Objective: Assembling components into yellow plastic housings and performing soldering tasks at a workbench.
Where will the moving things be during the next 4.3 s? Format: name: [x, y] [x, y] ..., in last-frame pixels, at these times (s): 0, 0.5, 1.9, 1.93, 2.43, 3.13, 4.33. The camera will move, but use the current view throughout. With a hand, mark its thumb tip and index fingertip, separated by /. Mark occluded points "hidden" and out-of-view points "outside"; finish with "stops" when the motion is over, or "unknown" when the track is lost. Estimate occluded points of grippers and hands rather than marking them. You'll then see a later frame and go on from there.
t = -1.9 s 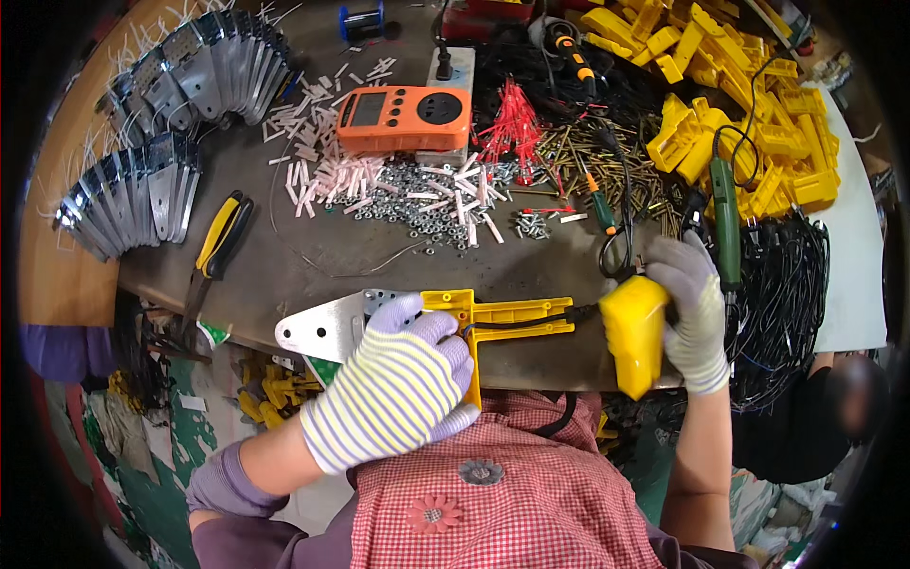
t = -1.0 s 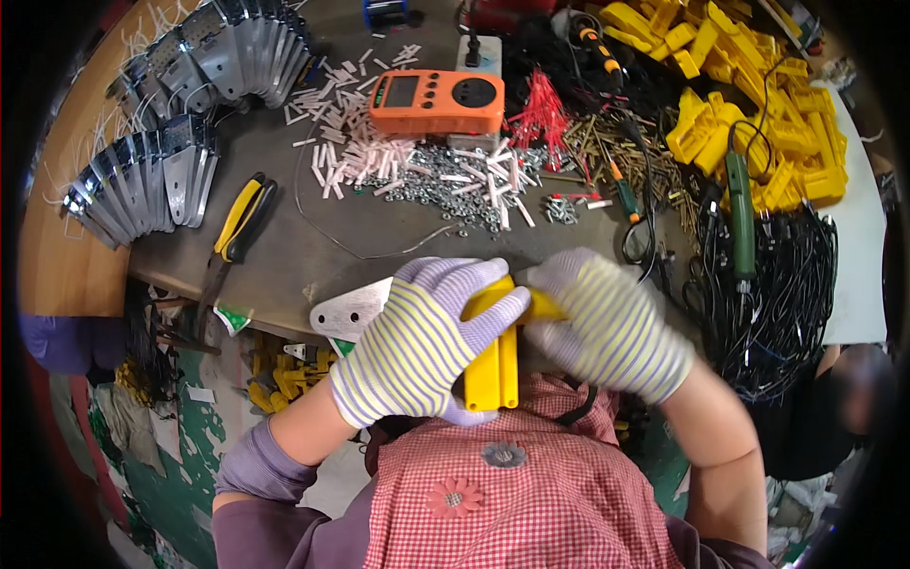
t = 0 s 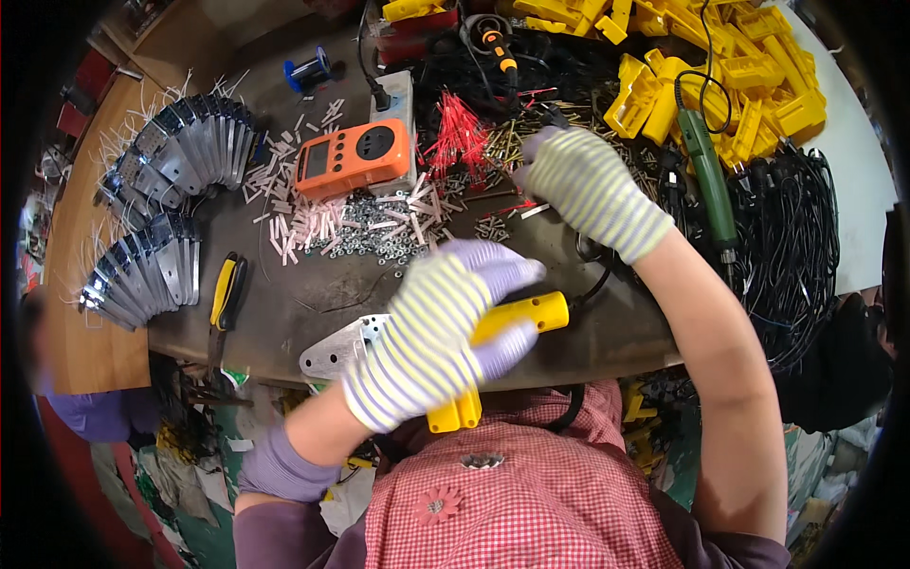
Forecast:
metal heating plate with yellow housing base: [358, 341] [358, 341] [385, 348] [386, 349] [385, 355] [373, 346] [361, 353]
yellow plastic housing cover: [495, 324] [495, 324] [446, 338] [447, 339] [443, 338] [435, 340] [431, 342]
left hand: [517, 329]/[530, 262] [493, 202]/[502, 179] [473, 237]/[475, 230] [477, 237]/[479, 230] [416, 310]/[424, 289] [471, 229]/[470, 216] [428, 449]/[445, 433]
right hand: [539, 186]/[534, 179] [526, 329]/[522, 289] [497, 383]/[472, 356] [497, 383]/[473, 356] [495, 382]/[482, 360] [493, 368]/[469, 340] [514, 246]/[497, 240]

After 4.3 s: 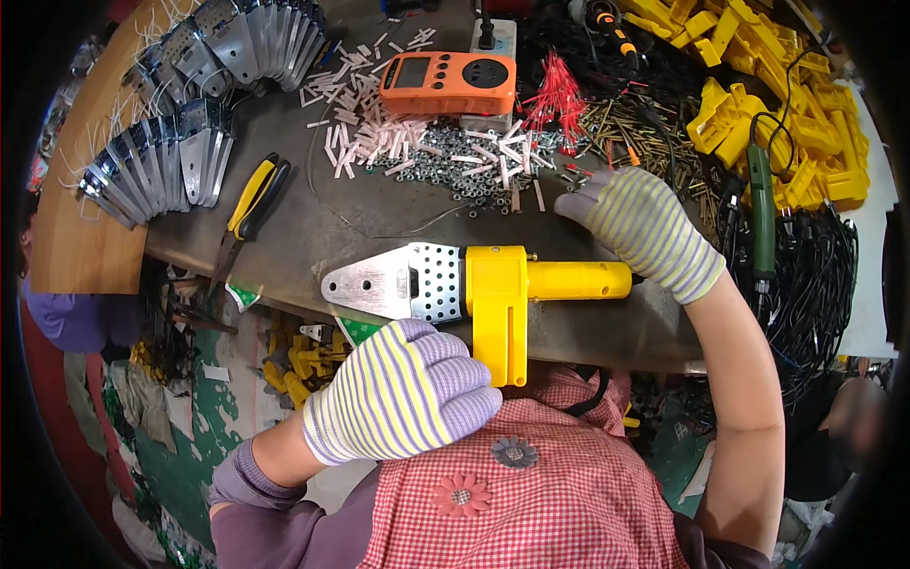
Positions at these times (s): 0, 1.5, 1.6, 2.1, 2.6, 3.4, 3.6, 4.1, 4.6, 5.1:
metal heating plate with yellow housing base: [434, 280] [434, 280] [449, 295] [437, 269] [437, 276] [437, 281] [439, 282] [441, 281] [441, 283] [464, 258]
yellow plastic housing cover: [509, 292] [509, 292] [507, 298] [593, 294] [592, 290] [601, 288] [604, 292] [602, 295] [599, 288] [628, 242]
green electric screwdriver: [762, 211] [762, 211] [762, 211] [762, 211] [762, 211] [804, 251] [787, 246] [773, 234] [776, 273] [803, 374]
left hand: [469, 412]/[494, 396] [570, 248]/[568, 228] [586, 264]/[582, 246] [569, 326]/[579, 270] [583, 318]/[571, 275] [590, 313]/[567, 278] [592, 313]/[570, 282] [587, 310]/[565, 285] [574, 310]/[572, 272] [606, 255]/[595, 231]
right hand: [585, 219]/[570, 209] [599, 186]/[578, 158] [599, 185]/[581, 158] [620, 310]/[632, 269] [706, 257]/[719, 227] [823, 253]/[783, 164] [770, 271]/[725, 156] [736, 261]/[689, 175] [721, 291]/[693, 207] [771, 434]/[762, 274]

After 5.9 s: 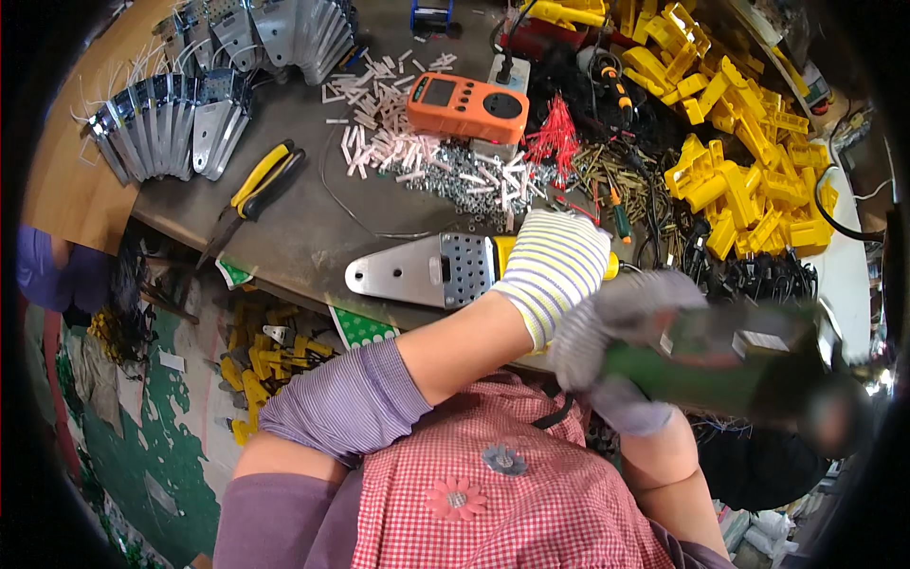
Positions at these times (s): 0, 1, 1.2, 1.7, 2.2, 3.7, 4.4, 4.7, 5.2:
metal heating plate with yellow housing base: [465, 269] [469, 294] [491, 315] [495, 324] [478, 322] [466, 302] [468, 301] stops
yellow plastic housing cover: [609, 266] [542, 374] [542, 317] [539, 333] [532, 325] [525, 324] stops
green electric screwdriver: [704, 363] [793, 444] [741, 241] [684, 209] [724, 236] [666, 328] [664, 325] [663, 326] [666, 335]
left hand: [594, 259]/[583, 252] [595, 303]/[595, 258] [503, 336]/[507, 258] [504, 354]/[500, 271] [495, 330]/[489, 262] [472, 338]/[469, 331] [482, 342]/[479, 322] stops
right hand: [652, 427]/[641, 314] [805, 406]/[679, 420] [746, 301]/[681, 171] [582, 263]/[592, 214] [788, 234]/[725, 142] [737, 317]/[713, 294] [740, 314]/[711, 296] [738, 311]/[709, 293] [747, 327]/[720, 297]

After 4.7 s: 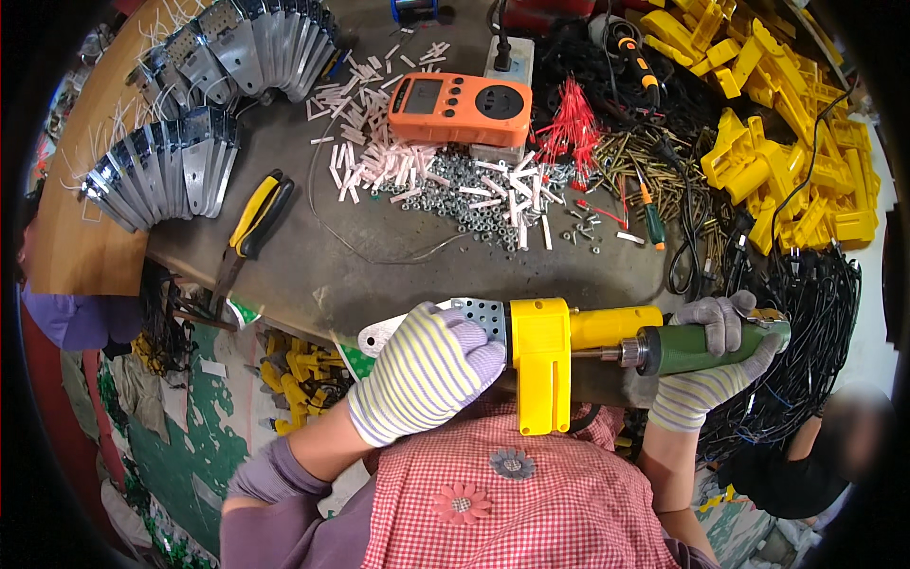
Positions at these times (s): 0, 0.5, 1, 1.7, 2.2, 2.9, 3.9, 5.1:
metal heating plate with yellow housing base: [483, 321] [489, 322] [470, 335] [489, 330] [491, 329] [477, 330] [475, 351] [487, 347]
yellow plastic housing cover: [549, 343] [544, 347] [532, 348] [542, 350] [545, 348] [543, 340] [540, 363] [542, 362]
green electric screwdriver: [697, 346] [700, 357] [730, 333] [706, 309] [704, 296] [700, 288] [704, 321] [702, 327]
left hand: [490, 372]/[492, 352] [490, 372]/[488, 355] [480, 233]/[466, 228] [482, 329]/[471, 317] [490, 332]/[485, 312] [487, 358]/[489, 252] [446, 239]/[446, 228] [485, 354]/[483, 323]
right hand: [780, 332]/[750, 311] [787, 352]/[761, 320] [799, 338]/[780, 297] [787, 298]/[758, 278] [773, 281]/[758, 267] [766, 269]/[748, 250] [774, 314]/[757, 279] [775, 317]/[758, 301]

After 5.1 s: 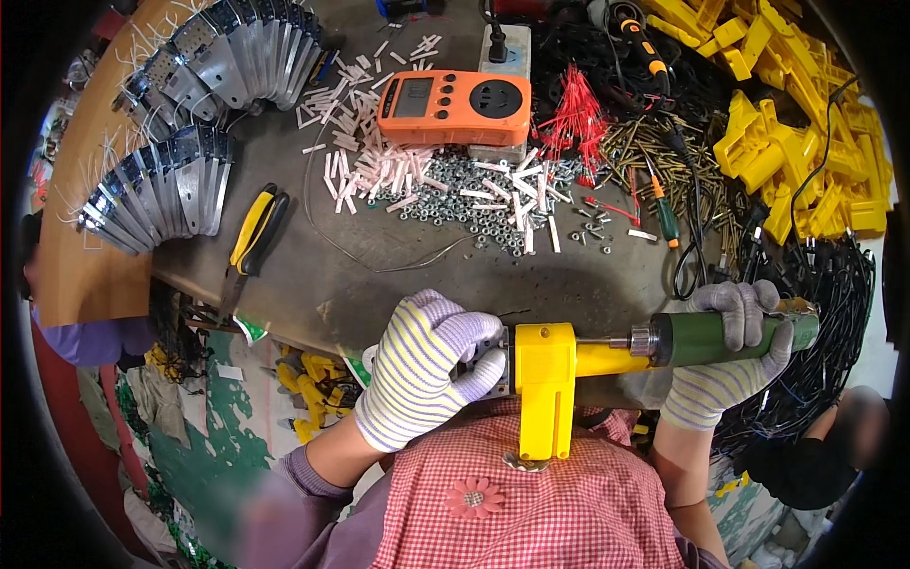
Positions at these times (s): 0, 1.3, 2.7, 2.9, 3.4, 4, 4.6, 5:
metal heating plate with yellow housing base: [495, 356] [482, 370] [359, 296] [359, 296] [359, 296] [359, 296] [374, 289] [403, 284]
yellow plastic housing cover: [552, 370] [544, 372] [417, 255] [417, 255] [417, 255] [417, 255] [430, 248] [441, 243]
green electric screwdriver: [717, 336] [718, 312] [783, 267] stops
black power cord with plug: [690, 267] [690, 267] [605, 177] [608, 164] [616, 131] stops
green dot sticker sheet: [357, 370] [357, 370] [357, 370] [357, 370] [372, 397] [361, 381] [371, 391] [371, 391]
left hand: [493, 361]/[490, 332] [468, 343]/[475, 336] [341, 351]/[322, 328] [375, 385]/[358, 370] [410, 389]/[423, 374] [423, 389]/[419, 368] [370, 381]/[329, 364] [431, 317]/[390, 214]
right hand: [792, 321]/[775, 304] [775, 289]/[749, 257] [524, 74]/[506, 70] [531, 71]/[515, 67] [440, 383]/[428, 365] [433, 389]/[434, 379] [489, 220]/[493, 211] [475, 207]/[461, 186]

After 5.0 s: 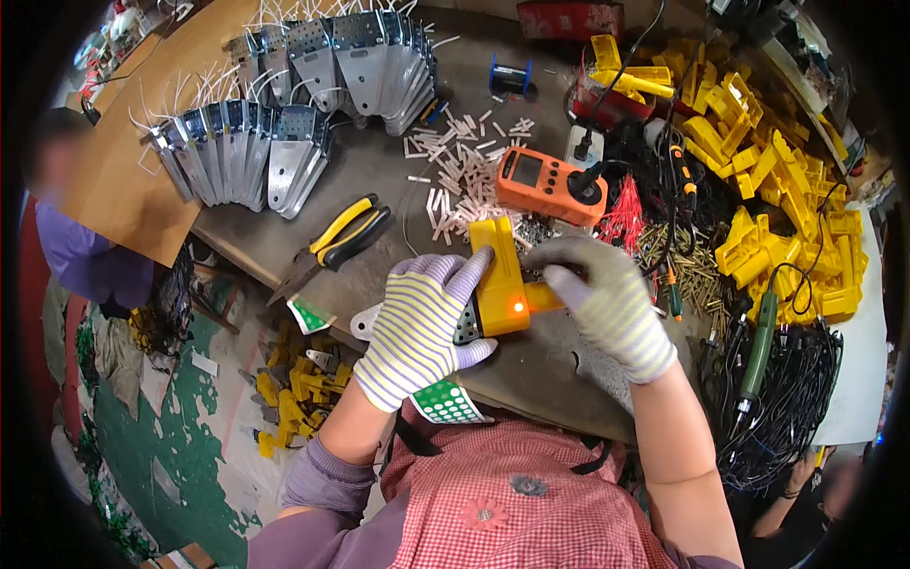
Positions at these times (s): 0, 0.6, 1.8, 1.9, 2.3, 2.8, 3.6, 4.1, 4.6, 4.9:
black power cord with plug: [657, 235] [271, 438] hidden hidden hidden hidden hidden hidden hidden hidden
metal heating plate with white wires: [293, 161] [293, 161] [290, 153] [288, 149] [529, 381] [505, 367] [553, 394] [561, 392] [584, 373] [584, 373]
black plastic ring: hidden hidden [646, 377] [635, 388] [627, 390] [645, 402] [563, 398] [579, 397] hidden hidden
yellow plastic housing half: hidden hidden hidden hidden hidden hidden hidden [814, 238] [670, 486] [619, 329]
left hand: [483, 349]/[479, 254] [308, 416]/[306, 371] [287, 181]/[263, 169] [290, 165]/[268, 151] [473, 405]/[492, 344] [578, 399]/[590, 382] [559, 425]/[596, 347] [578, 428]/[611, 347] [599, 481]/[636, 427] [555, 370]/[561, 334]
right hand: [555, 263]/[544, 246] [357, 528]/[261, 478] [650, 401]/[653, 380] [633, 419]/[641, 395] [623, 421]/[641, 400] [616, 432]/[651, 371] [717, 306]/[716, 300] [798, 228]/[810, 209] [713, 370]/[707, 350] [681, 294]/[683, 280]

